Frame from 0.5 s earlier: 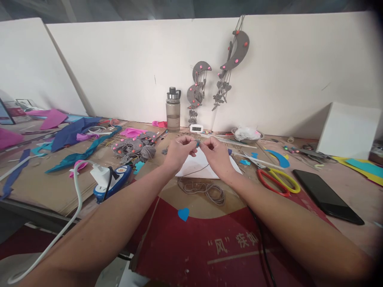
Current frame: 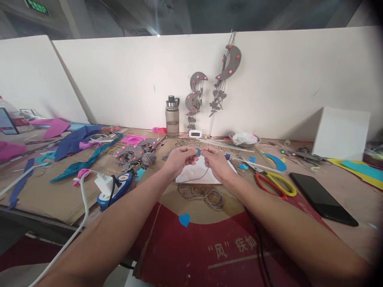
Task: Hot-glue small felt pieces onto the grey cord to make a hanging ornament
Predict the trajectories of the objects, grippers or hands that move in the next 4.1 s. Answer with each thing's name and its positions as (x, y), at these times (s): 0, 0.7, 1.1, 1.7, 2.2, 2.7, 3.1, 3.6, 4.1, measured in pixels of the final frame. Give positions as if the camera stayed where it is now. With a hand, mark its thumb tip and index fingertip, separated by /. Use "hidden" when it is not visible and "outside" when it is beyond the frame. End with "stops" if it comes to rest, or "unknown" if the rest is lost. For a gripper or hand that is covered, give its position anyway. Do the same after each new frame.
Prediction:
blue hot glue gun: (227, 157) (227, 157) (227, 157) (227, 157) (227, 157) (227, 157) (227, 157) (227, 157) (218, 155)
grey cord: (203, 195) (201, 194) (202, 194) (203, 194) (203, 194) (205, 193) (208, 189) (208, 207) (209, 211)
small grey felt piece: (198, 152) (197, 158) (195, 157) (196, 157) (197, 158) (184, 147) (171, 140) (166, 133) (177, 135)
left hand: (198, 151)/(197, 153) (196, 159)/(197, 160) (193, 158)/(194, 160) (196, 158)/(195, 158) (196, 159)/(196, 159) (183, 147)/(183, 149) (172, 140)/(172, 141) (166, 132)/(164, 135) (178, 135)/(177, 139)
right hand: (201, 153)/(202, 154) (199, 158)/(199, 161) (198, 159)/(196, 160) (199, 157)/(198, 160) (200, 158)/(199, 160) (197, 153)/(195, 158) (220, 129)/(212, 138) (236, 214)/(232, 224) (217, 162)/(223, 164)

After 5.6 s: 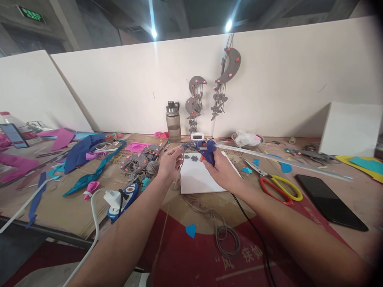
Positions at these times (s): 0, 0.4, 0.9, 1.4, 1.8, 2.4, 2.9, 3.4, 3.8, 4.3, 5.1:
blue hot glue gun: (206, 150) (206, 150) (205, 152) (205, 152) (205, 152) (205, 152) (205, 151) (210, 149) (224, 155) (230, 163) (230, 163)
small grey felt piece: (184, 147) (184, 148) (184, 148) (184, 147) (184, 148) (184, 148) (184, 148) (180, 147) (183, 148) (193, 154) (200, 156)
left hand: (185, 149)/(183, 150) (186, 149)/(184, 150) (186, 150)/(185, 151) (185, 149)/(183, 150) (186, 149)/(184, 151) (186, 150)/(184, 152) (185, 150)/(183, 153) (182, 148)/(180, 150) (185, 149)/(183, 150) (190, 154)/(191, 152) (198, 157)/(198, 157)
right hand: (205, 161)/(204, 153) (205, 160)/(204, 150) (204, 160)/(203, 151) (204, 161)/(204, 153) (205, 161)/(204, 153) (204, 161)/(203, 153) (204, 161)/(203, 153) (208, 158)/(207, 154) (221, 160)/(225, 165) (199, 158)/(204, 154) (203, 154)/(203, 156)

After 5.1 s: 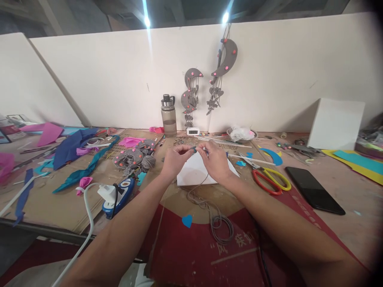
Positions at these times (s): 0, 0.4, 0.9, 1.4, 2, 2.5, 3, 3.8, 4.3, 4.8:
blue hot glue gun: (227, 155) (227, 155) (227, 155) (227, 155) (227, 155) (227, 155) (227, 155) (227, 155) (217, 153) (219, 139)
grey cord: (212, 212) (213, 213) (212, 212) (212, 212) (212, 212) (212, 212) (211, 212) (210, 205) stops
small grey felt piece: (196, 149) (197, 151) (196, 152) (193, 151) (196, 152) (192, 153) (173, 144) (167, 136) (175, 139) (175, 140)
left hand: (194, 150)/(194, 151) (195, 152)/(195, 152) (195, 151)/(195, 154) (192, 150)/(192, 153) (194, 151)/(196, 152) (190, 154)/(191, 155) (173, 142)/(172, 143) (167, 135)/(166, 138) (175, 139)/(175, 141) (175, 139)/(174, 140)
right hand: (198, 148)/(198, 150) (200, 147)/(200, 150) (199, 148)/(200, 151) (197, 149)/(197, 151) (199, 151)/(198, 153) (196, 153)/(195, 154) (195, 152)/(194, 157) (216, 153)/(223, 158) (218, 159)/(224, 163) (216, 147)/(216, 143)

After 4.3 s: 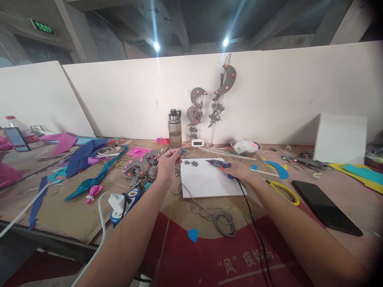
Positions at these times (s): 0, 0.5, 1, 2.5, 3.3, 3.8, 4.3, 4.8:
blue hot glue gun: (222, 165) (224, 151) (207, 154) (205, 156) (221, 162) (229, 169) stops
small grey felt piece: (182, 151) (182, 152) (183, 153) (184, 154) (183, 152) (192, 155) (198, 159) (198, 159)
left hand: (182, 151)/(181, 153) (182, 151)/(181, 152) (184, 152)/(182, 155) (186, 153)/(183, 156) (184, 153)/(181, 154) (190, 157)/(190, 157) (197, 159)/(196, 159) (198, 159)/(196, 160)
right hand: (223, 171)/(229, 175) (221, 159)/(220, 155) (207, 164)/(205, 161) (206, 166)/(204, 160) (220, 165)/(223, 173) (204, 161)/(207, 160) (201, 162)/(202, 163) (202, 162)/(201, 166)

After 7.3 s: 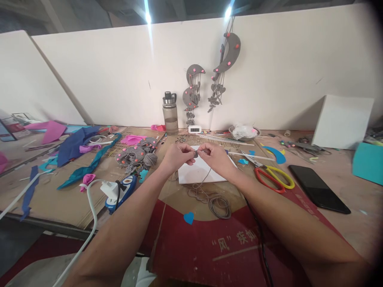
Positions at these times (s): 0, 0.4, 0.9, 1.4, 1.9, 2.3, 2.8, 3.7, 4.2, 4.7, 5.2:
blue hot glue gun: (227, 154) (227, 154) (227, 154) (227, 154) (223, 149) (221, 147) (210, 131) (202, 139) stops
grey cord: (212, 200) (212, 200) (212, 202) (197, 212) (202, 217) stops
small grey felt piece: (196, 154) (197, 156) (178, 146) (166, 138) (173, 136) (179, 137) (179, 140) stops
left hand: (195, 153)/(195, 155) (196, 157)/(196, 158) (175, 147)/(176, 148) (165, 139)/(166, 140) (173, 137)/(171, 139) (178, 137)/(176, 141) (178, 140)/(176, 142) (181, 141)/(179, 144) stops
right hand: (200, 152)/(198, 154) (201, 154)/(199, 156) (203, 146)/(201, 152) (226, 207)/(208, 211) unknown

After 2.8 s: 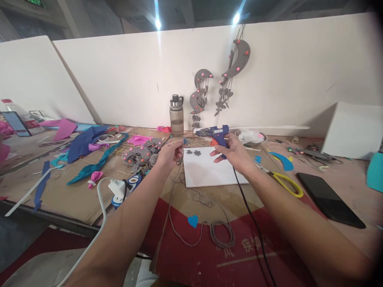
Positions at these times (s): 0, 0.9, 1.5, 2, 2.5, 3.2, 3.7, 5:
blue hot glue gun: (217, 135) (209, 142) (209, 143) (209, 144) (209, 144) (223, 151) (232, 161) (232, 161)
small grey felt piece: (186, 142) (188, 143) (188, 143) (187, 143) (188, 143) (189, 143) (197, 150) (201, 149)
left hand: (184, 142)/(182, 144) (188, 143)/(185, 146) (188, 142)/(185, 145) (188, 143)/(185, 146) (188, 144)/(186, 147) (188, 144)/(187, 145) (193, 148)/(195, 149) (200, 149)/(199, 150)
right hand: (214, 146)/(219, 139) (210, 152)/(210, 141) (210, 154)/(209, 142) (209, 154)/(210, 147) (210, 155)/(210, 147) (223, 156)/(226, 161) (202, 153)/(206, 149) (204, 151)/(205, 156)

